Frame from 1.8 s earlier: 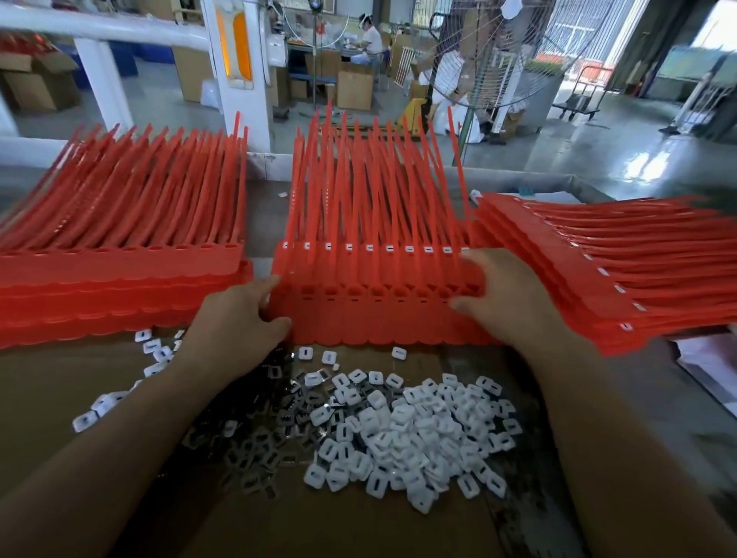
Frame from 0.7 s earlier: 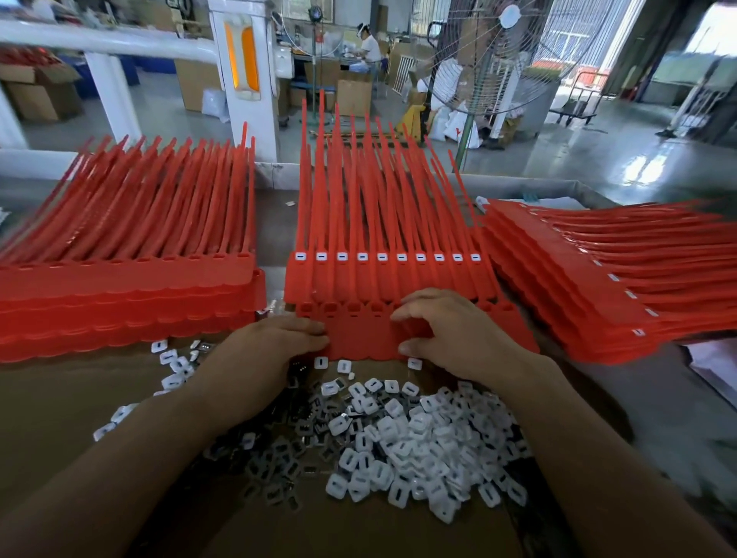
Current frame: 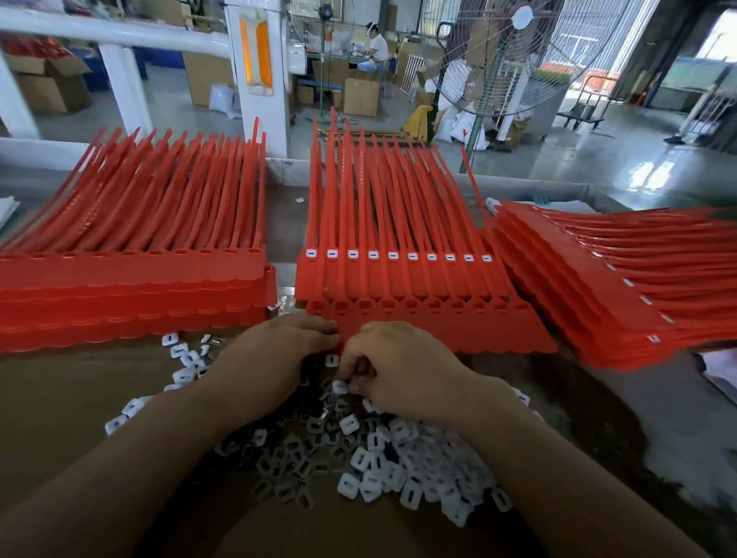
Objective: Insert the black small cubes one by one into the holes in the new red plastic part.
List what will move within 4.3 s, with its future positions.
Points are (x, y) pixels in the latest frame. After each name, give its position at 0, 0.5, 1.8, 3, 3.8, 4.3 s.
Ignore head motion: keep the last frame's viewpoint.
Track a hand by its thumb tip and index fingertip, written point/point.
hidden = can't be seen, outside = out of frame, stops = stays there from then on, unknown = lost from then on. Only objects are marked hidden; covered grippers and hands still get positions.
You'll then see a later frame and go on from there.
small dark metal insert: hidden hidden (370, 337) (322, 308) stops
left hand: (296, 343)/(353, 320) (292, 342)/(353, 321) (315, 343)/(364, 315) (318, 347)/(360, 329) (307, 351)/(354, 328) (318, 350)/(354, 343)
right hand: (342, 374)/(328, 370) (345, 376)/(336, 372) (365, 332)/(361, 342) (331, 297)/(322, 308) (325, 297)/(312, 299) (336, 366)/(329, 363)

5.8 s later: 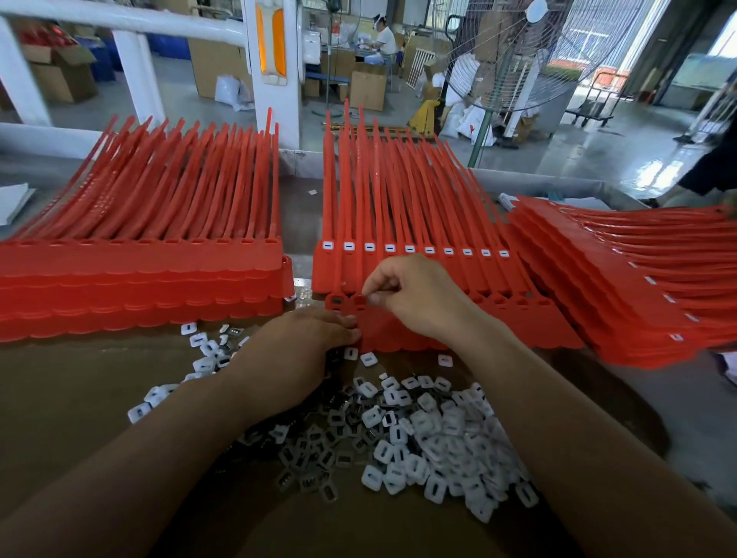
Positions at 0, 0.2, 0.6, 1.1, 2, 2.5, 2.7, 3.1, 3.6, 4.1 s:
small dark metal insert: hidden hidden hidden hidden hidden hidden hidden hidden (359, 335) (405, 292)
left hand: (323, 335)/(377, 313) (325, 335)/(376, 312) (327, 335)/(378, 313) (325, 338)/(374, 316) (323, 338)/(375, 316) (347, 355)/(368, 344) (350, 353)/(373, 337) (333, 369)/(346, 365) (321, 342)/(374, 319) (317, 336)/(374, 312)
right hand: (367, 293)/(356, 296) (365, 288)/(351, 292) (360, 291)/(347, 293) (355, 295)/(347, 298) (358, 303)/(351, 299) (331, 411)/(310, 383) (330, 407)/(318, 389) (331, 371)/(331, 374) (357, 326)/(355, 331) (405, 265)/(400, 286)

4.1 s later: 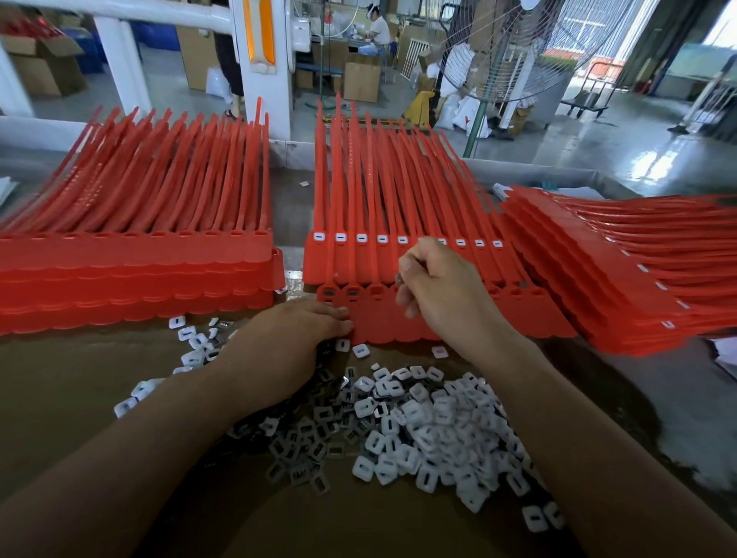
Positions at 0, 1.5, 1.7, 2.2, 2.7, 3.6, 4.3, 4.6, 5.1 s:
small dark metal insert: (398, 280) (373, 291) stops
small dark metal insert: hidden hidden hidden hidden hidden hidden (413, 278) (398, 289) (397, 291)
left hand: (311, 326)/(368, 301) (310, 331)/(368, 306) (311, 330)/(367, 306) (314, 329)/(367, 305) (330, 334)/(368, 327) (326, 354)/(347, 356) (312, 326)/(368, 301) stops
right hand: (398, 253)/(393, 274) (371, 286)/(367, 282) (374, 285)/(368, 285) (380, 279)/(369, 280) (340, 382)/(322, 369) (327, 359)/(332, 358) (414, 274)/(404, 274) (399, 281)/(391, 280) (395, 288)/(392, 283)

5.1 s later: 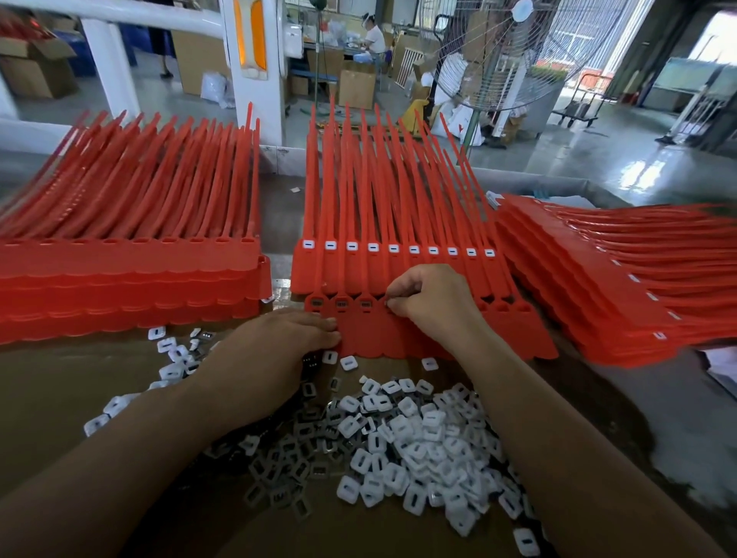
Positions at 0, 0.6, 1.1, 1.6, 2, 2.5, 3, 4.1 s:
small dark metal insert: hidden hidden hidden hidden hidden (422, 286) (411, 303) hidden
left hand: (299, 338)/(357, 310) (300, 337)/(358, 310) (306, 353)/(345, 352) (308, 352)/(337, 353) (292, 341)/(351, 320) (285, 342)/(350, 317) (286, 337)/(350, 314) (286, 343)/(350, 320)
right hand: (384, 298)/(381, 292) (390, 296)/(382, 288) (324, 365)/(308, 360) (298, 384)/(295, 377) (345, 307)/(342, 324) (425, 282)/(419, 283) (412, 299)/(403, 300) (350, 338)/(344, 332)

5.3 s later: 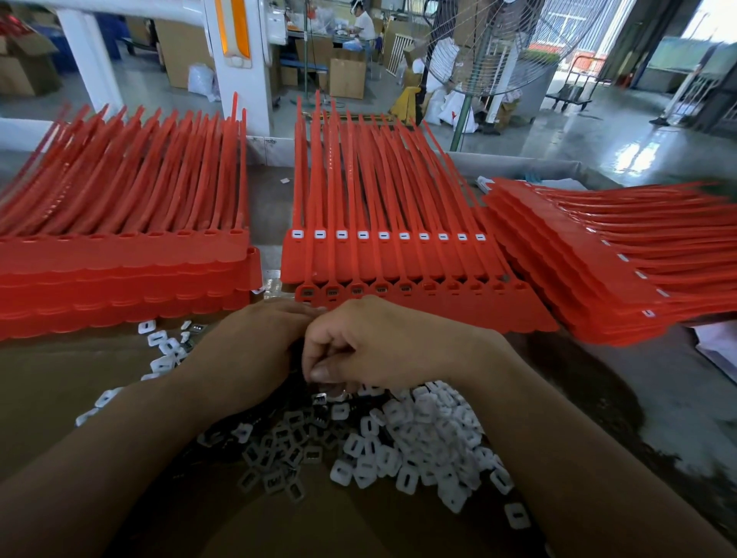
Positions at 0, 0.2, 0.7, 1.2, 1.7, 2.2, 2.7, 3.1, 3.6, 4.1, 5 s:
small dark metal insert: hidden hidden hidden (427, 276) (426, 289) (423, 293) (425, 288) (428, 281) stops
left hand: (305, 366)/(328, 351) (299, 357)/(322, 350) (297, 356)/(324, 353) (277, 333)/(341, 305) (275, 332)/(339, 306) (278, 331)/(341, 303) (281, 343)/(342, 317) (276, 336)/(337, 313) (319, 336)/(345, 325) (313, 349)/(337, 330) (295, 324)/(348, 307)
right hand: (310, 371)/(307, 380) (316, 380)/(298, 374) (308, 356)/(308, 360) (424, 270)/(421, 267) (426, 287)/(420, 286) (422, 292)/(418, 286) (427, 289)/(420, 282) (423, 275)/(419, 269) (298, 411)/(275, 379) (297, 384)/(291, 385) (346, 336)/(343, 326)

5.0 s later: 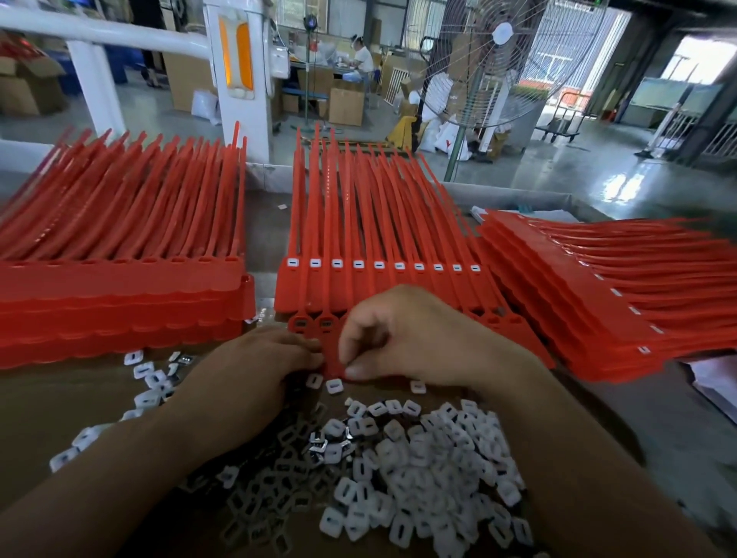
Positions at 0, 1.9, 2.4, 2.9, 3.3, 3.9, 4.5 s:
small dark metal insert: (344, 373) (428, 316) (450, 321) stops
small dark metal insert: hidden hidden hidden hidden (290, 446) (296, 435) (335, 388)
right hand: (339, 379)/(337, 370) (427, 315)/(414, 308) unknown

